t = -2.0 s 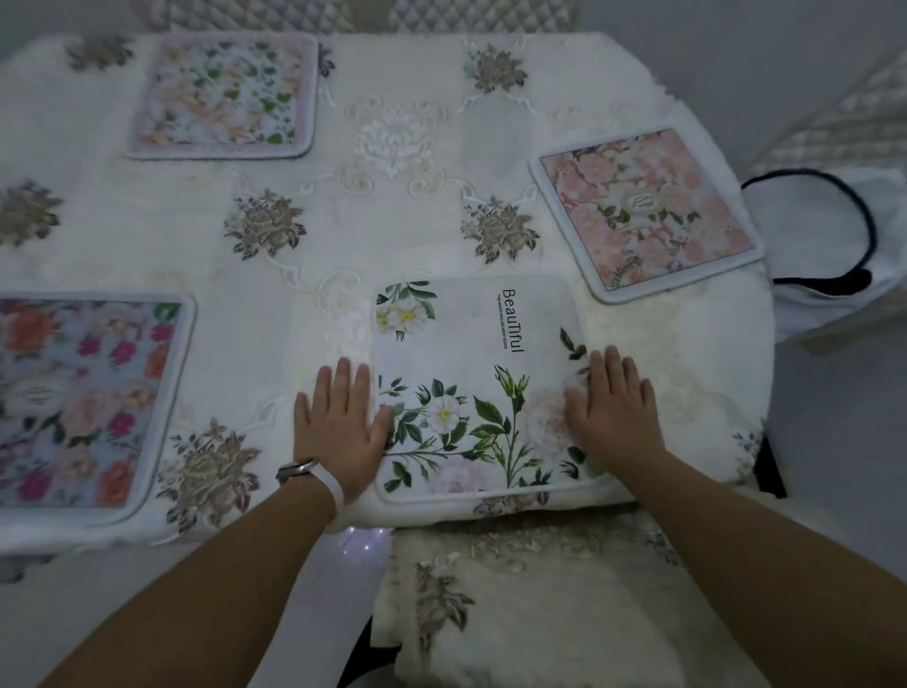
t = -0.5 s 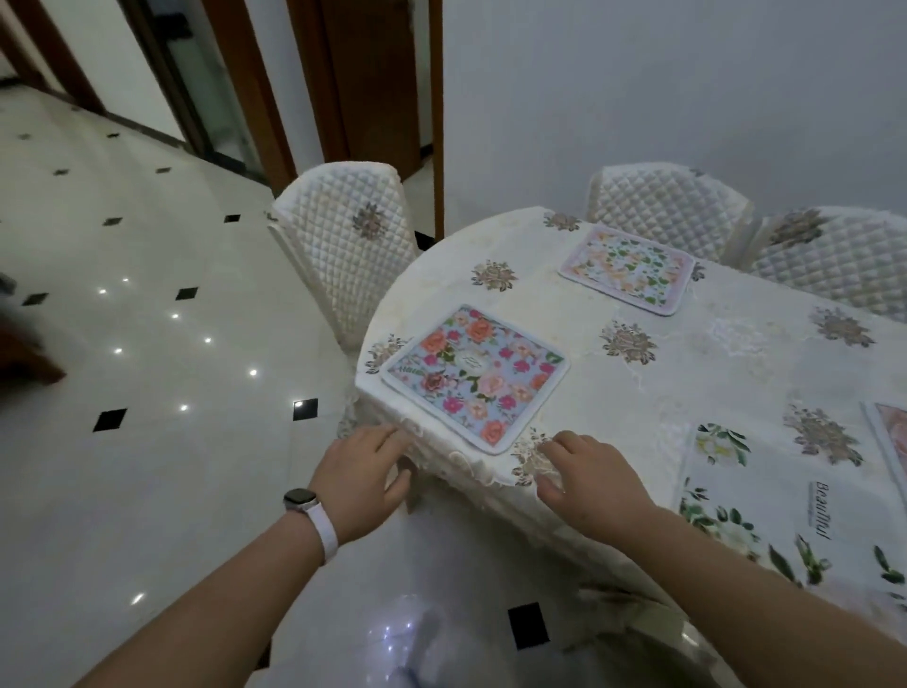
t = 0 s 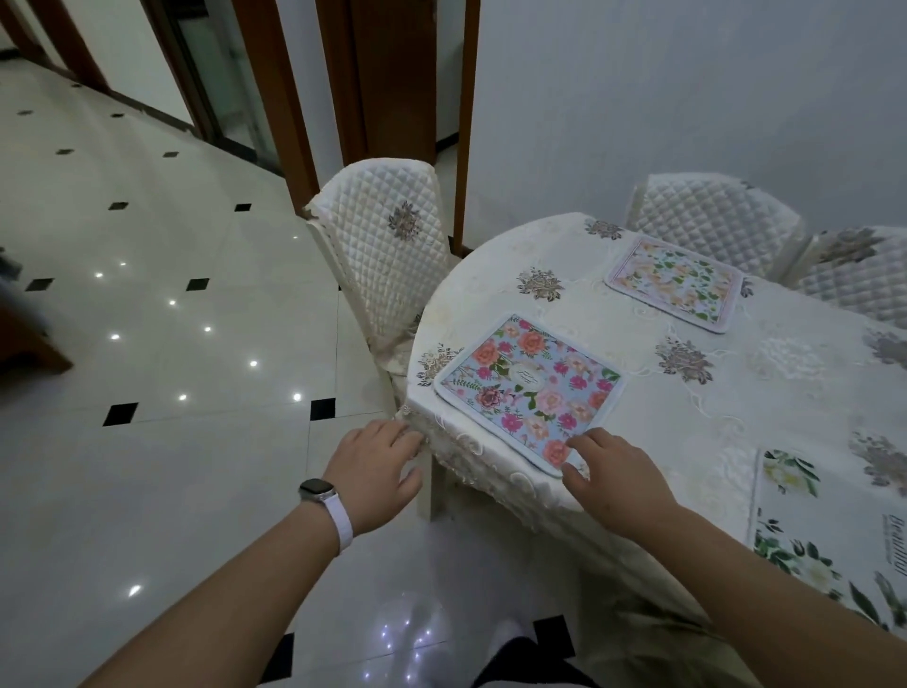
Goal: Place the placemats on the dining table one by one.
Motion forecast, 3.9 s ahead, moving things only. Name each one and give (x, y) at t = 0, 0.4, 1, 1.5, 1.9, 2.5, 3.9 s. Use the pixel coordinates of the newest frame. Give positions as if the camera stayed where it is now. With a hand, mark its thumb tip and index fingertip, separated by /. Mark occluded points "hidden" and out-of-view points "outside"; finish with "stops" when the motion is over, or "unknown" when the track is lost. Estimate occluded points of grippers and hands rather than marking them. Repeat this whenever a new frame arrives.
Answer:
blue placemat with pink and orange roses: (529, 387) (529, 387) (529, 387) (524, 390) (526, 392) (516, 388) (260, 300)
left hand: (415, 472)/(414, 451) (428, 409)/(424, 390) (486, 343)/(479, 336) (489, 346)/(474, 348) (486, 342)/(477, 341) (479, 345)/(479, 342) (194, 290)/(196, 288)
right hand: (559, 457)/(562, 436) (530, 412)/(534, 400) (574, 372)/(579, 365) (586, 392)/(600, 399) (594, 396)/(611, 413) (573, 395)/(578, 396) (304, 271)/(306, 271)

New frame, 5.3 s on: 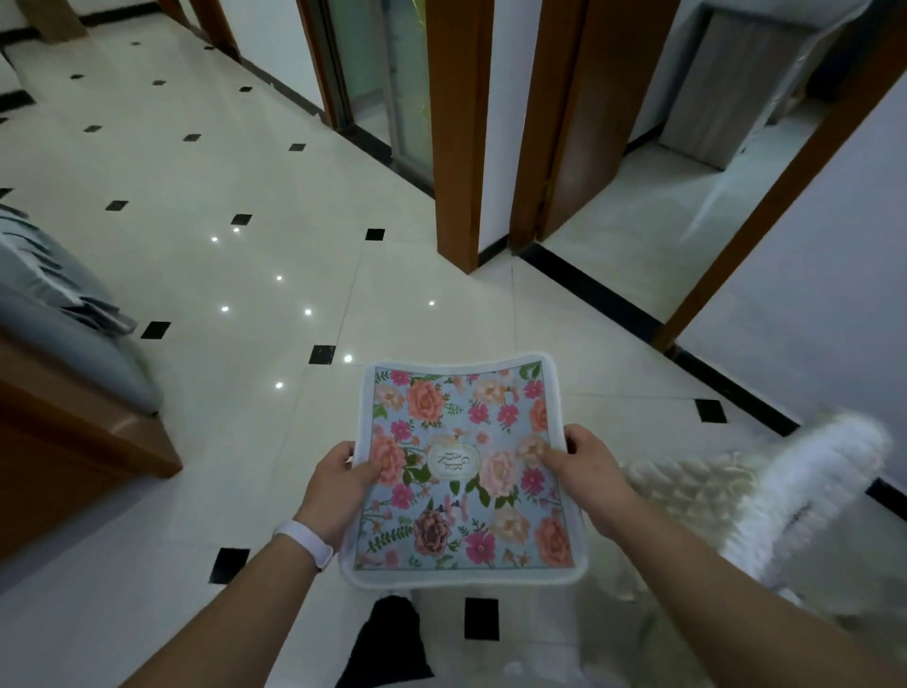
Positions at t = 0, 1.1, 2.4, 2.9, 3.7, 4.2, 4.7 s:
blue placemat with pink and orange roses: (459, 470) (627, 287) outside outside outside outside outside
left hand: (382, 459)/(382, 455) (585, 240)/(582, 241) outside outside outside outside outside
right hand: (532, 444)/(537, 440) (707, 265)/(708, 274) outside outside outside outside outside

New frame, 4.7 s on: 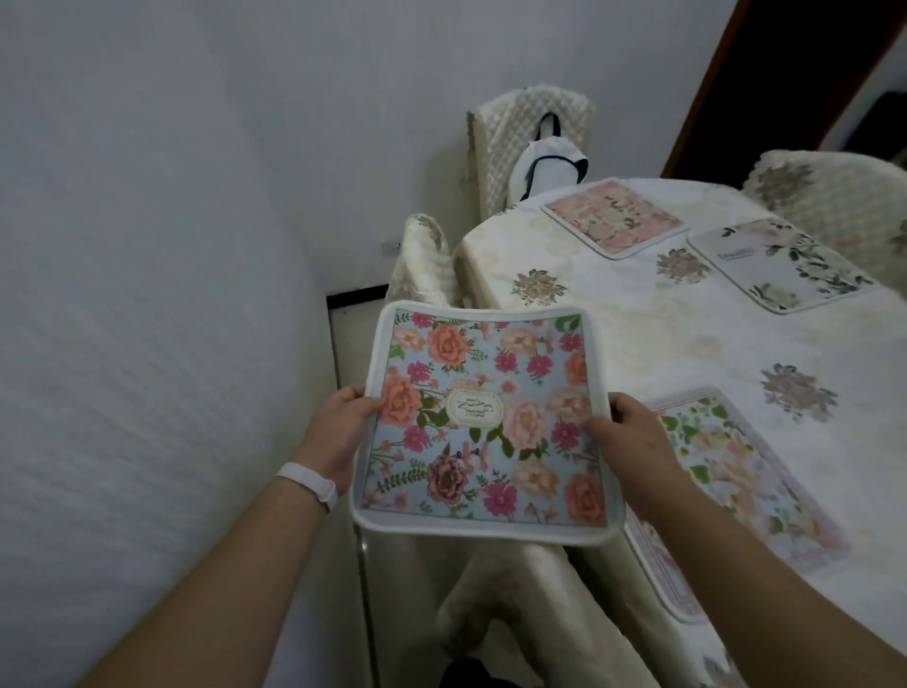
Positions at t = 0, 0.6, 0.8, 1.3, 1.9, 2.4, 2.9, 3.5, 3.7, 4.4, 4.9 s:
blue placemat with pink and orange roses: (483, 418) (521, 313) (551, 299) (552, 281) (562, 293) stops
left hand: (383, 402)/(383, 404) (452, 279)/(453, 280) (494, 258)/(497, 263) (527, 241)/(528, 245) (541, 252)/(545, 252) (536, 267)/(543, 261) (588, 283)/(609, 281) (600, 273)/(618, 266) (579, 268)/(596, 258) (531, 302)/(551, 289) (533, 307)/(552, 306)
right hand: (585, 415)/(581, 406) (606, 325)/(606, 320) (629, 318)/(630, 314) (597, 307)/(599, 308) (595, 328)/(600, 329) (587, 329)/(613, 322) (573, 286)/(600, 286) (602, 283)/(632, 281) (612, 299)/(645, 302) (539, 312)/(571, 313) (536, 313)/(560, 315)

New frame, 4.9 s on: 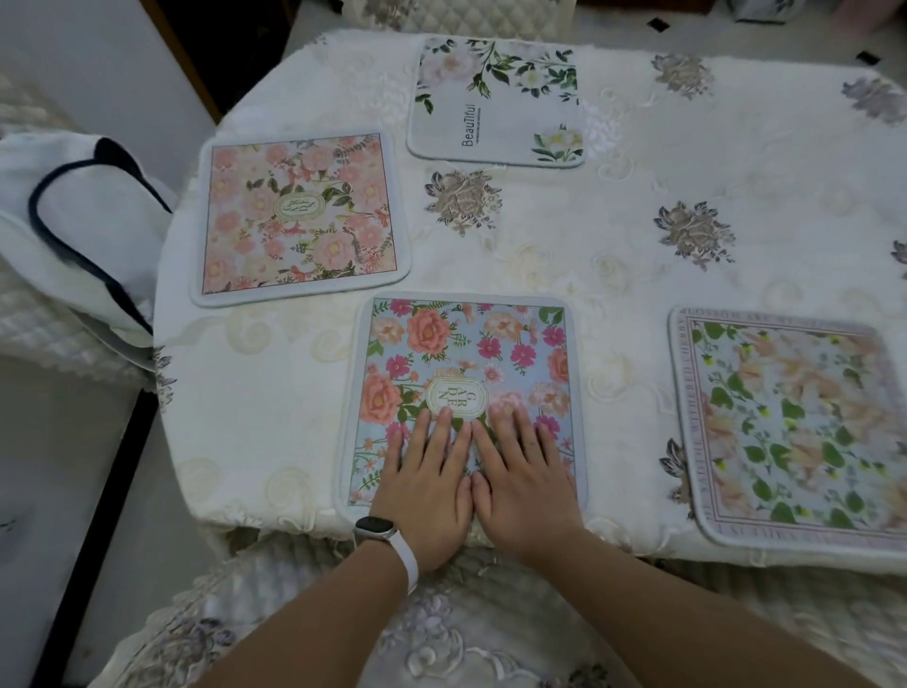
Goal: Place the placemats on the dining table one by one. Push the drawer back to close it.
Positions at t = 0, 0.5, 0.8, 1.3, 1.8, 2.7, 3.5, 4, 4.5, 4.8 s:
left hand: (465, 473)/(458, 427) (416, 491)/(385, 430) (400, 492)/(359, 438) (468, 487)/(455, 464) (557, 470)/(534, 440) outside outside outside outside outside
right hand: (476, 473)/(482, 426) (540, 481)/(555, 420) (573, 481)/(582, 421) (634, 453)/(614, 407) (700, 458)/(679, 407) outside outside outside outside outside

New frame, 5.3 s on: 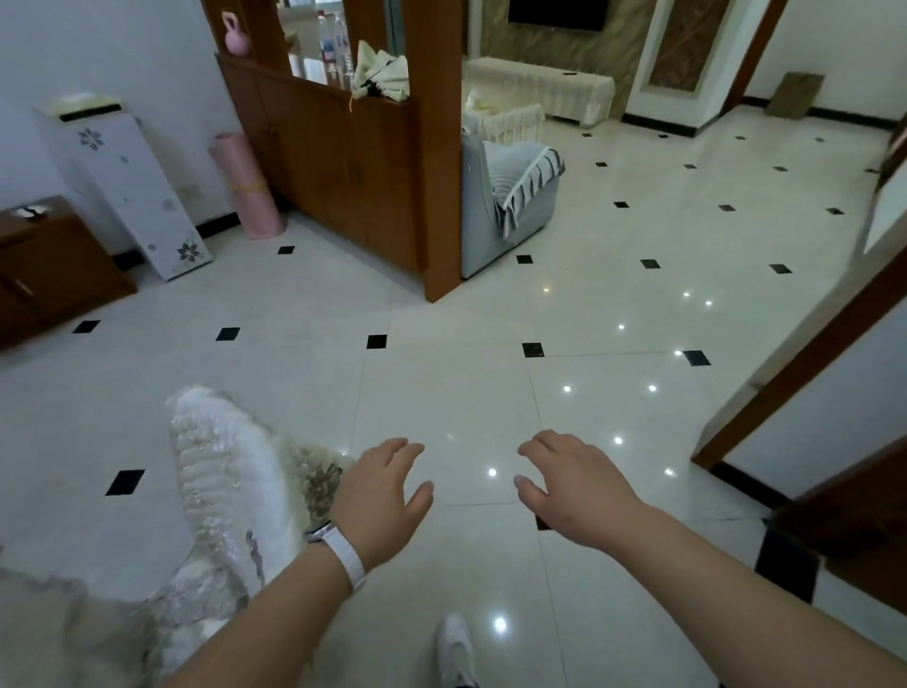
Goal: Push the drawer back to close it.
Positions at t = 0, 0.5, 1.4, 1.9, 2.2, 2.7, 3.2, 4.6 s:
left hand: (428, 484)/(417, 452) (400, 332)/(395, 322) (327, 230)/(311, 232) (232, 239)/(220, 246) (144, 214)/(133, 222) (55, 232)/(40, 242) outside outside
right hand: (516, 473)/(517, 445) (468, 311)/(472, 300) (374, 206)/(369, 205) (264, 203)/(261, 203) (184, 181)/(183, 182) (89, 193)/(86, 195) outside outside

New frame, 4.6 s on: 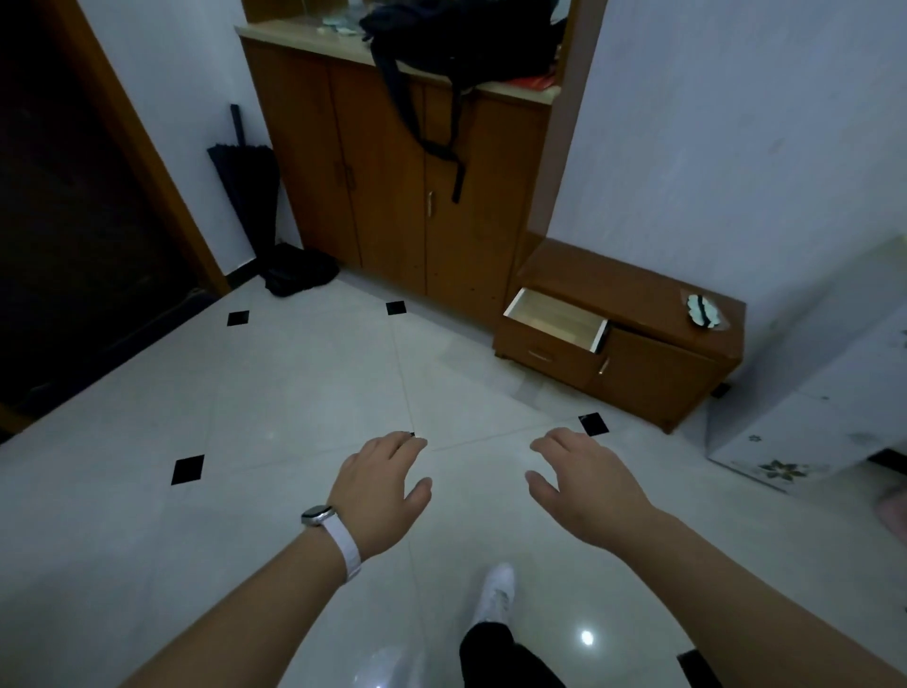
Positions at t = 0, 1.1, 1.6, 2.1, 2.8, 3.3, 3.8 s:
left hand: (427, 481)/(419, 450) (516, 256)/(511, 254) (514, 222)/(517, 218) (532, 248)/(534, 248) (530, 332)/(532, 322) (535, 326)/(540, 310) (546, 308)/(551, 281)
right hand: (526, 467)/(529, 439) (578, 268)/(580, 263) (572, 237)/(577, 239) (578, 267)/(583, 272) (557, 345)/(566, 333) (560, 337)/(575, 319) (568, 318)/(588, 296)

